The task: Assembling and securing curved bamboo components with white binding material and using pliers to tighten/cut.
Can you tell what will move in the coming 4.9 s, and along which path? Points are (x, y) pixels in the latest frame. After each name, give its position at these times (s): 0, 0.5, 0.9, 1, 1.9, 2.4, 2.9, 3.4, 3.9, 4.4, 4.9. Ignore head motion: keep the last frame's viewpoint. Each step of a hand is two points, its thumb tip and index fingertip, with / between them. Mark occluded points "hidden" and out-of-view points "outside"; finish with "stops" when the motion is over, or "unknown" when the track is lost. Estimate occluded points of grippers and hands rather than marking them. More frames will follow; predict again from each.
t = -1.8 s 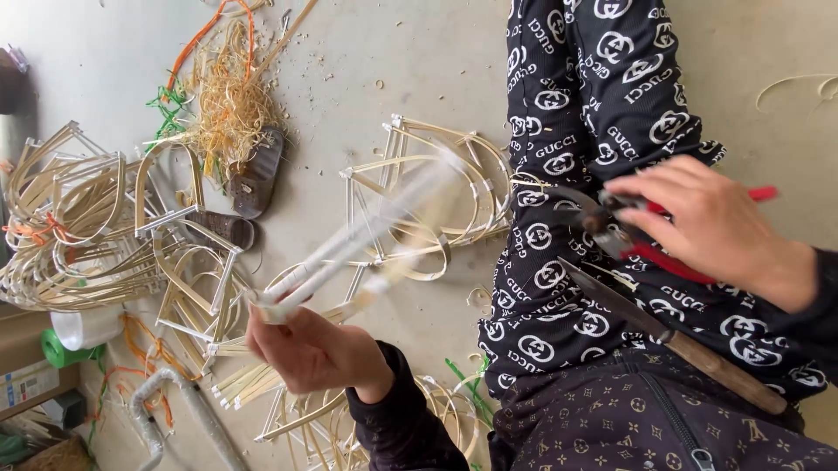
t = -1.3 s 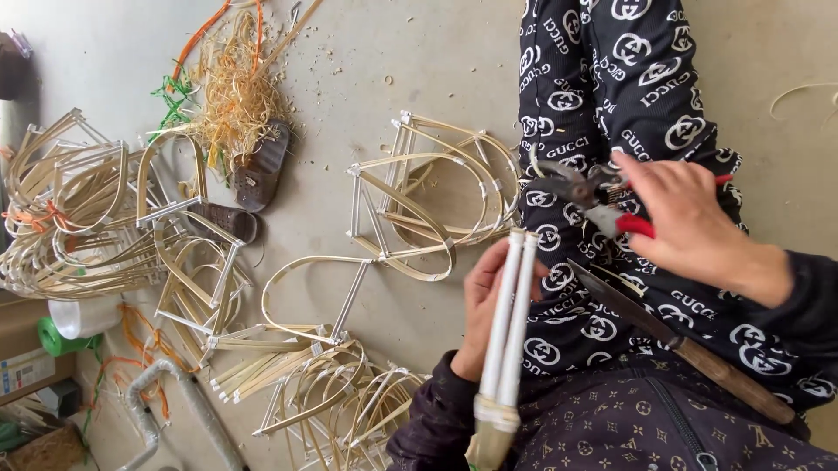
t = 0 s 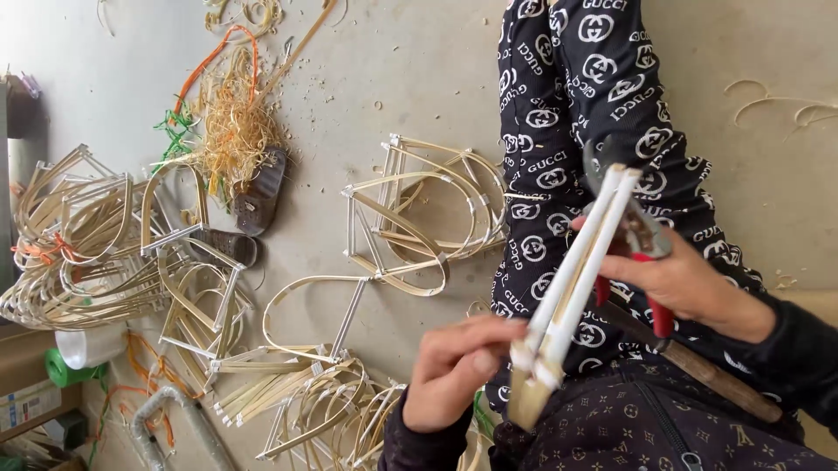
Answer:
red-handled pruning shears: (631, 235) (643, 260) (635, 270) (637, 263) (701, 333) stops
D-shaped bamboo frame with white binding: (574, 294) (529, 331) (559, 264) (548, 254) (552, 187) (562, 191) (583, 188) (617, 186) (590, 185) (609, 189) (624, 193)
left hand: (484, 346)/(505, 307) (565, 261)/(568, 220) (554, 239)/(570, 218) (546, 227)/(562, 207) (500, 312)/(461, 225) (536, 321)/(503, 238) (548, 294)/(561, 206) (596, 239)/(597, 193) (589, 247)/(595, 216) (588, 251)/(594, 221) (597, 258)/(607, 225)
right hand: (600, 261)/(583, 229) (613, 275)/(603, 237) (647, 220)/(621, 154) (628, 225)/(600, 154) (626, 165)/(591, 143) (621, 162)/(594, 153) (605, 173)/(592, 147) (600, 195)/(589, 177) (626, 202)/(601, 172) (613, 188)/(616, 188) (629, 168)/(606, 183)

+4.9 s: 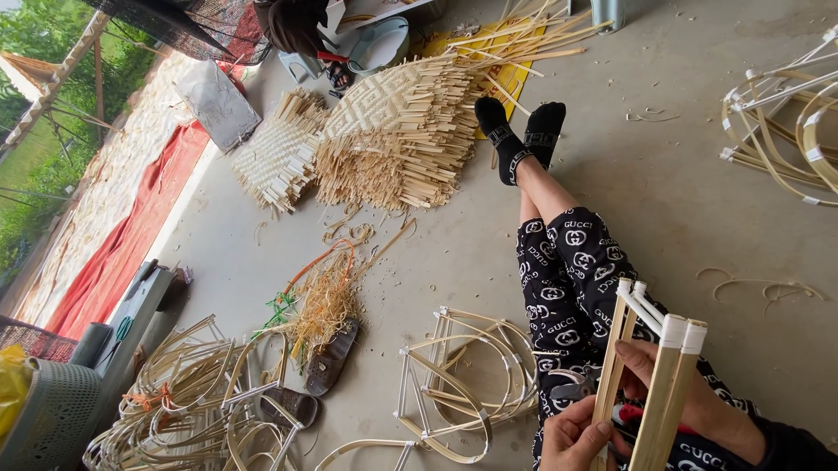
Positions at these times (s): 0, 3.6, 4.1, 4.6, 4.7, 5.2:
D-shaped bamboo frame with white binding: (644, 382) (690, 147) stops
right hand: (624, 347)/(612, 361) (571, 370)/(557, 364) (568, 364)/(558, 361) (574, 358)/(561, 351) (574, 356)/(563, 350) (583, 356)/(572, 350)

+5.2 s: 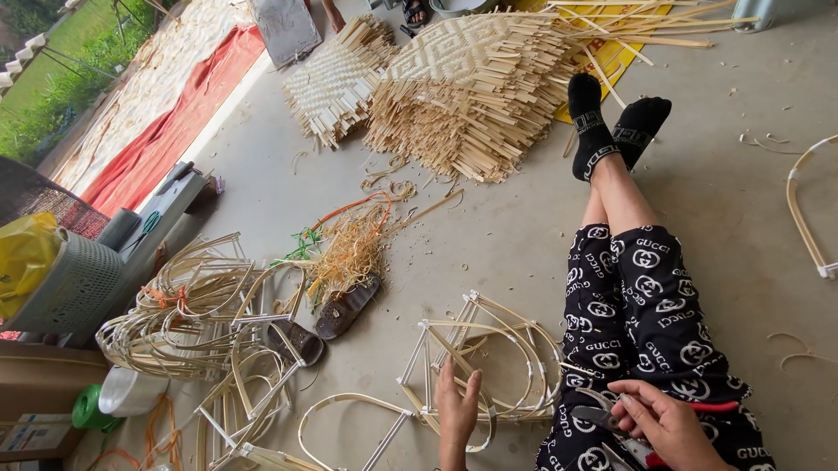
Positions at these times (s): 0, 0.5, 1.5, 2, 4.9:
D-shaped bamboo frame with white binding: (440, 382) (445, 383) (424, 356) (559, 352) (709, 356)
left hand: (477, 374)/(448, 357) (471, 386)/(450, 360) (467, 401)/(428, 365) (556, 455)/(555, 410) (632, 457)/(638, 432)
right hand: (624, 399)/(612, 388) (626, 399)/(614, 388) (629, 390)/(615, 381) (662, 372)/(636, 361) (704, 373)/(711, 366)

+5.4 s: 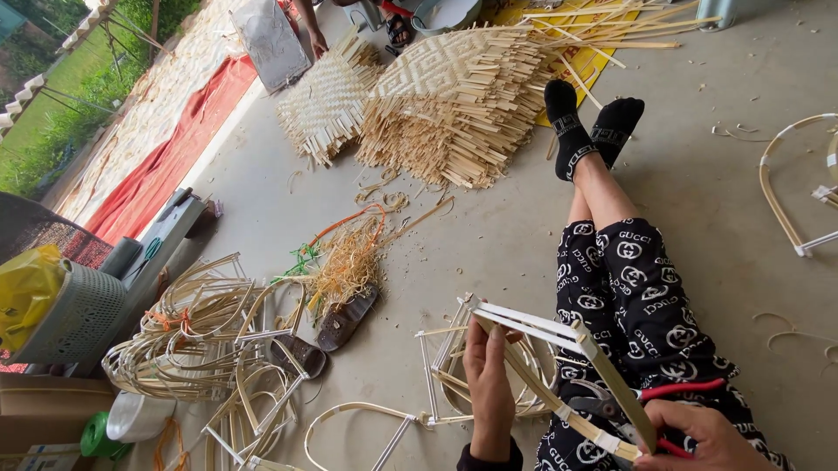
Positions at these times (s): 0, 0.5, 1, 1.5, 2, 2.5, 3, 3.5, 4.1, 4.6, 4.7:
red-handled pruning shears: (615, 411) (615, 411) (615, 411) (614, 402) (629, 390) (672, 376) (690, 412) (693, 427) (706, 394) (681, 365) (677, 371)
D-shaped bamboo frame with white binding: (557, 373) (564, 389) (585, 377) (513, 385) (531, 413) (619, 465) outside outside (600, 434) (648, 405) (641, 417)
left hand: (506, 330)/(497, 302) (517, 296)/(521, 271) (518, 287)/(540, 266) (506, 303)/(517, 286) (551, 342)/(563, 322) (615, 384)/(632, 376) (623, 401)/(644, 395) (627, 411)/(648, 408) (571, 370)/(584, 354) (595, 432)/(622, 393) (619, 409)/(640, 381)
right hand: (645, 457)/(650, 435) outside outside (638, 448)/(616, 383) (662, 420)/(631, 352) (697, 382)/(692, 322) (701, 460)/(671, 373) (695, 465)/(683, 393) (679, 399)/(676, 376) (643, 375)/(631, 354) (634, 385)/(626, 371)

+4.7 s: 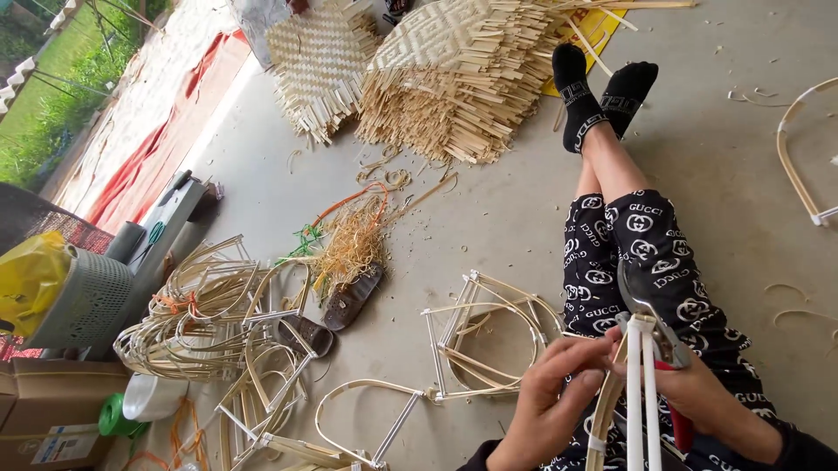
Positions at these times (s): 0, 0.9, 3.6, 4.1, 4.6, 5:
red-handled pruning shears: (668, 347) (716, 372) (642, 348) (643, 339) (658, 327) (682, 361)
D-shaped bamboo frame with white binding: (628, 395) (623, 442) hidden (644, 428) (574, 422) (608, 439)
left hand: (600, 392)/(622, 363) (615, 361)/(630, 349) unknown
right hand: (625, 362)/(618, 348) (702, 391)/(692, 343) unknown

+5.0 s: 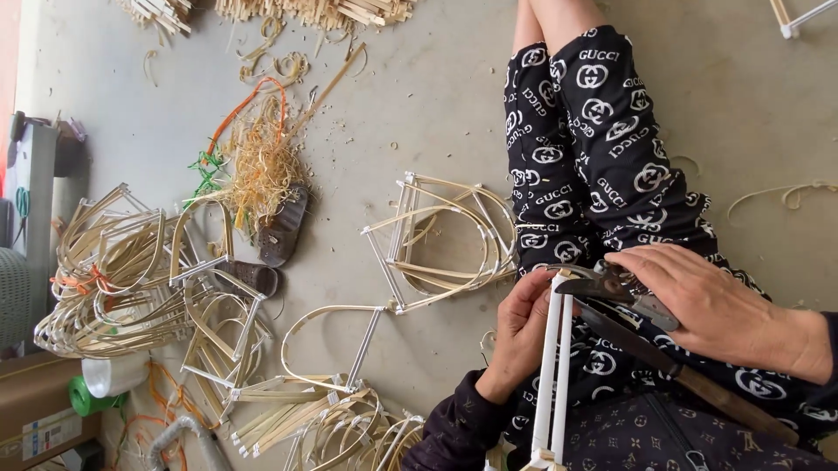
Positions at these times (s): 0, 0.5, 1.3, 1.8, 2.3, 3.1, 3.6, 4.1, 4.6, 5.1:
red-handled pruning shears: (622, 288) (624, 295) (585, 244) stops
D-shaped bamboo frame with white binding: (553, 373) (588, 396) (522, 250) (527, 261) (564, 266) (568, 291) (591, 198) hidden hidden hidden
D-shaped bamboo frame with white binding: (437, 256) (437, 256) (437, 256) (437, 256) (437, 256) (437, 256) (437, 256) (429, 251) (396, 245) (563, 264)
left hand: (551, 292)/(562, 272) (570, 306)/(587, 290) (419, 260)/(414, 228) (508, 320)/(493, 259) (529, 359)/(529, 303) (528, 380)/(510, 316) (430, 290)/(412, 248) (421, 218)/(415, 210) (449, 312)/(439, 283) (566, 403)/(583, 400)
right hand: (634, 321)/(610, 249) (629, 298)/(616, 263) (635, 266)/(603, 227) (614, 255)/(596, 224) (599, 265)/(578, 252) (618, 251)/(592, 266) (678, 229)/(663, 213) (764, 165)/(746, 158) (629, 228)/(605, 218) (619, 243)/(599, 220)

